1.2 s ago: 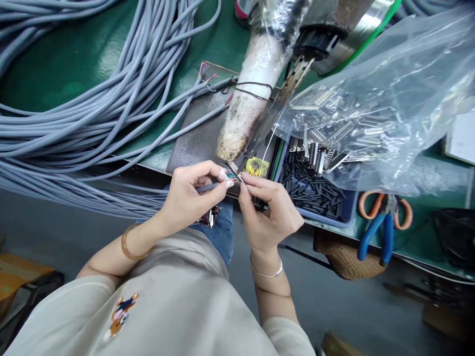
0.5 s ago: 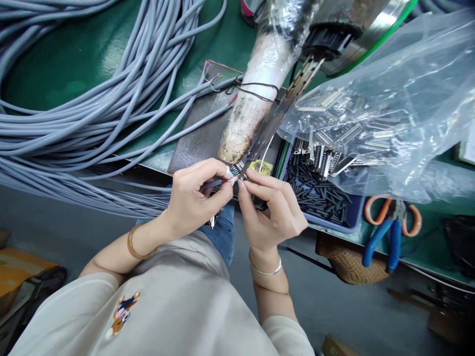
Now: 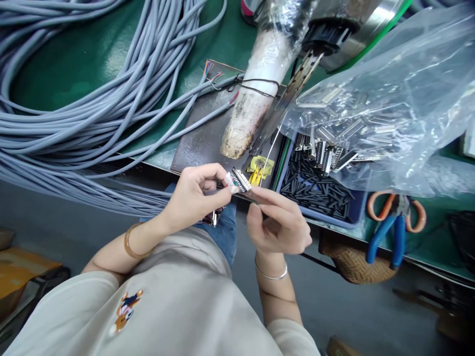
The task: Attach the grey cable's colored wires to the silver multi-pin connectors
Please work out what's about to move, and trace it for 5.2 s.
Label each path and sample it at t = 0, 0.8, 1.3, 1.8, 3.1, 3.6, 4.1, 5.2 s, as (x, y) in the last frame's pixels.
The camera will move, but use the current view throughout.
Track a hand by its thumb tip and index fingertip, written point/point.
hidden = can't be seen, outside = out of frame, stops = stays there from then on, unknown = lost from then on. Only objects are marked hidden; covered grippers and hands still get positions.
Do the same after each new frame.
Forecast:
grey cable with colored wires: (213, 192) (215, 203) (218, 195) (215, 186) (211, 183) (212, 179) (212, 181) (192, 240)
silver multi-pin connector: (241, 180) (245, 206) (241, 187) (238, 182) (242, 172) (241, 169) (238, 169) (228, 229)
thin solder wire: (268, 156) (270, 163) (285, 177) (272, 162) (270, 152) (270, 150) (270, 151) (264, 196)
left hand: (238, 192)/(229, 192) (233, 213)/(229, 210) (236, 205)/(228, 200) (237, 194)/(224, 191) (233, 180)/(230, 183) (232, 178)/(229, 182) (231, 180)/(228, 183) (208, 242)/(216, 239)
right hand: (243, 202)/(248, 208) (254, 194)/(256, 197) (283, 213)/(281, 208) (242, 198)/(243, 201) (244, 186)/(245, 191) (242, 181)/(244, 185) (240, 185)/(241, 191) (239, 230)/(235, 232)

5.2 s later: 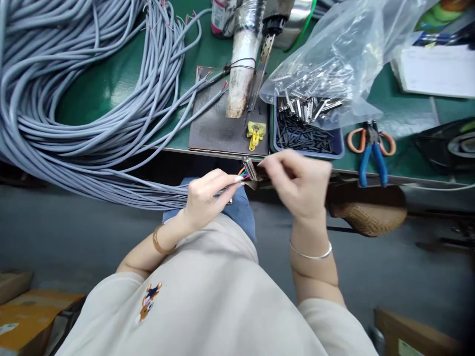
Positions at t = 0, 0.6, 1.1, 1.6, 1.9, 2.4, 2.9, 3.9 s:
grey cable with colored wires: (224, 188) (218, 192) (242, 183) (246, 164) (238, 160) (234, 153) (238, 155) (239, 163)
silver multi-pin connector: (250, 169) (241, 195) (268, 191) (271, 162) (259, 152) (252, 144) (256, 144) (257, 149)
thin solder wire: (269, 138) (288, 109) (267, 134) (286, 124) (295, 119) (294, 116) (290, 117) (291, 114)
left hand: (237, 185)/(243, 181) (229, 190)/(219, 193) (252, 192)/(247, 192) (259, 172)/(260, 173) (255, 163)/(253, 165) (253, 155)/(246, 158) (256, 158)/(251, 159) (254, 163)/(254, 164)
right hand: (259, 164)/(255, 173) (315, 133)/(315, 116) (275, 178)/(278, 152) unknown

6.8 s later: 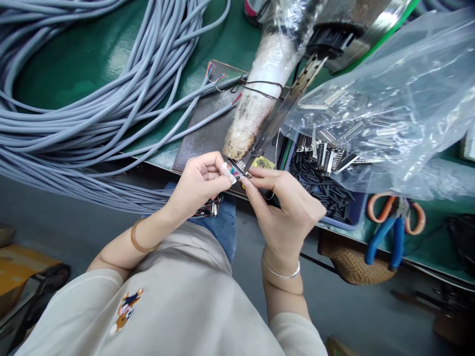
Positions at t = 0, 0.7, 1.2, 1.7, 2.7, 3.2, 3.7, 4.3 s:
grey cable with colored wires: (217, 172) (214, 183) (213, 186) (198, 203) hidden hidden hidden hidden
silver multi-pin connector: (238, 169) (237, 178) (234, 182) hidden hidden hidden hidden hidden
grey cable with colored wires: (196, 100) (196, 100) (196, 100) (196, 100) (230, 195) (215, 195) (218, 196) (219, 197)
thin solder wire: (277, 151) (283, 161) (286, 164) (332, 193) (330, 206) (288, 163) (275, 160) (278, 161)
left hand: (235, 181)/(223, 177) (236, 184)/(229, 187) (236, 188)/(230, 190) (217, 202)/(213, 203) (240, 204)/(238, 201) (235, 195)/(227, 202) (239, 205)/(230, 206) (241, 205)/(229, 203)
right hand: (246, 181)/(246, 186) (247, 191)/(246, 196) (244, 195)/(246, 201) (294, 242)/(292, 235) (372, 242)/(352, 220) (253, 195)/(250, 194) (240, 192)/(238, 197) (239, 194)/(239, 200)

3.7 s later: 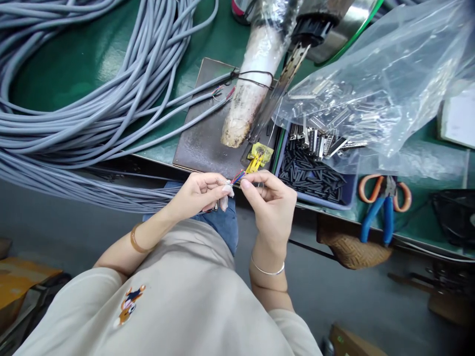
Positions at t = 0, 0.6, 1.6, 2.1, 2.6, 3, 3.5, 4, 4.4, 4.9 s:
grey cable with colored wires: (219, 186) (220, 187) (217, 192) (217, 194) (221, 240) (201, 186) (203, 186) (212, 180) (215, 177) (219, 184)
silver multi-pin connector: hidden hidden hidden hidden hidden hidden hidden (364, 179) (261, 171) (255, 185)
thin solder wire: (271, 146) (273, 147) (271, 147) (272, 146) (309, 141) (331, 138) (331, 145) (332, 155) (287, 149) (284, 153)
left hand: (240, 190)/(231, 195) (242, 192)/(230, 193) (236, 200)/(224, 197) (241, 197)/(232, 198) (239, 241)/(243, 257) (220, 188)/(209, 190) (221, 188)/(210, 189) (239, 185)/(223, 182) (243, 185)/(228, 181) (243, 194)/(230, 192)

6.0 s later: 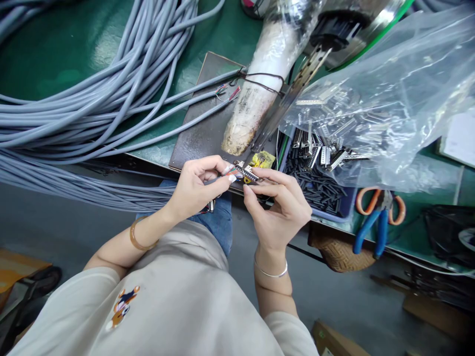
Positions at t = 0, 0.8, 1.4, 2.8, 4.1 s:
grey cable with colored wires: (214, 177) (216, 207) (213, 195) (213, 177) (211, 179)
silver multi-pin connector: (247, 173) (238, 216) (254, 190) (249, 171) (246, 176)
thin solder wire: (278, 150) (280, 166) (285, 162) (279, 147) (295, 169)
left hand: (240, 179)/(229, 182) (244, 227)/(231, 221) (240, 212)/(226, 205) (244, 179)/(230, 182) (244, 184)/(222, 188)
right hand: (245, 185)/(247, 189) (243, 207)/(249, 213) (262, 199)/(271, 206) (247, 182)/(247, 185) (288, 205)/(300, 191)

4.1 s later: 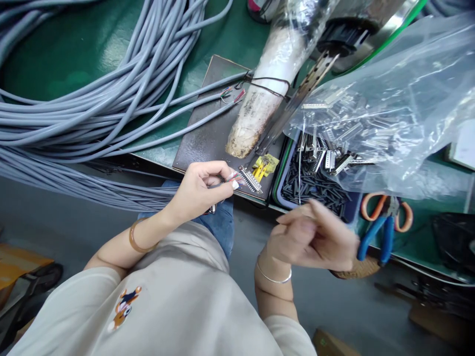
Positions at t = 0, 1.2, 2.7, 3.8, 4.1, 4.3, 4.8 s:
grey cable with colored wires: (215, 181) (219, 181) (217, 184) (219, 182) (221, 181) (219, 185) (219, 190)
silver multi-pin connector: (250, 179) (252, 177) (246, 176) (246, 172) (247, 172) (245, 175) (246, 193)
thin solder wire: (300, 173) (287, 152) (284, 153) (278, 150) (278, 149) (282, 154) (288, 166)
left hand: (248, 187)/(226, 190) (242, 182)/(232, 186) (237, 183)/(230, 186) (238, 179)/(230, 183) (242, 178)/(234, 182) (240, 183)/(231, 186) (239, 200)/(235, 191)
right hand: (292, 209)/(305, 195) (252, 189)/(256, 194) (243, 190)/(248, 198) (245, 183)/(251, 190) (245, 183)/(249, 186) (243, 189)/(246, 194) (264, 197)/(266, 198)

